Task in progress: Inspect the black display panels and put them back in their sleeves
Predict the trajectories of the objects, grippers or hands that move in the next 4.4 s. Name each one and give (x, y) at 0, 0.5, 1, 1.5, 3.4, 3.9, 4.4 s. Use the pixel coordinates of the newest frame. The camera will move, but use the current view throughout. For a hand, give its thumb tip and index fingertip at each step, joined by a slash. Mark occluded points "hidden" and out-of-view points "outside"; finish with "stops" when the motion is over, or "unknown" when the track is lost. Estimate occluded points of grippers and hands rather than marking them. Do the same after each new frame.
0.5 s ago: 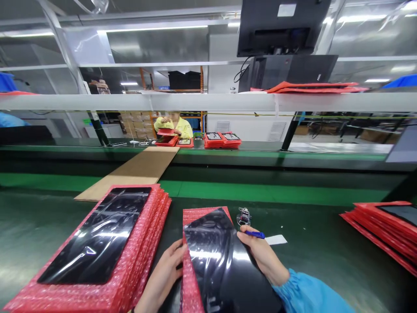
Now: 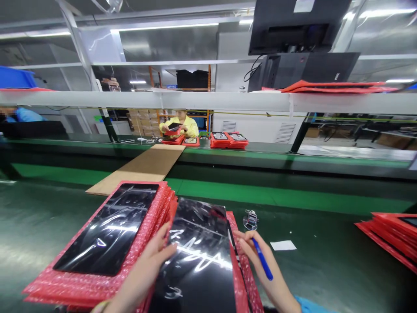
black display panel: (194, 265) (91, 242) (117, 219) (139, 201) stops
black display panel: (233, 252) (233, 252) (233, 252) (218, 272) (227, 233) (231, 210) (218, 200)
blue pen: (262, 258) (264, 237) (261, 235) (284, 275) hidden hidden (330, 246)
pink bubble-wrap sleeve: (238, 283) (130, 252) (139, 244) (148, 235) stops
left hand: (177, 240)/(169, 223) (97, 203)/(103, 200) unknown
right hand: (242, 240)/(248, 246) (257, 225)/(253, 217) (262, 231)/(251, 214) (256, 246)/(247, 260) unknown

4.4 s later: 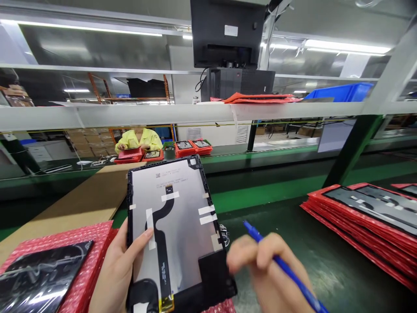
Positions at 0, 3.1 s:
black display panel: (175, 235) (153, 216)
blue pen: (285, 268) (231, 269)
left hand: (154, 224)/(142, 207) (96, 228)/(100, 226)
right hand: (260, 239)/(243, 247) (200, 280)/(195, 217)

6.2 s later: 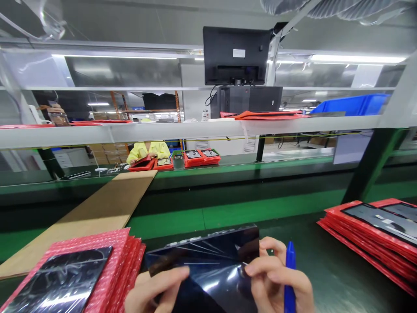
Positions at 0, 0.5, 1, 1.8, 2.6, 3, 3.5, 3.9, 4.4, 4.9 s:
black display panel: (203, 276) (229, 270) (227, 272) (230, 288) (236, 300) (230, 295) (207, 308) (204, 312) outside outside
blue pen: (290, 278) (275, 250) (268, 242) (262, 230) (264, 230) (253, 233) (254, 241) (247, 242) outside outside
right hand: (257, 264)/(271, 278) (250, 234)/(259, 231) (242, 230)/(251, 226) (241, 223)/(245, 217) (243, 222)/(250, 220) (231, 231)/(238, 219) (236, 228)/(237, 223) (231, 236)/(230, 235) (266, 294)/(251, 291) (255, 310)/(245, 291)

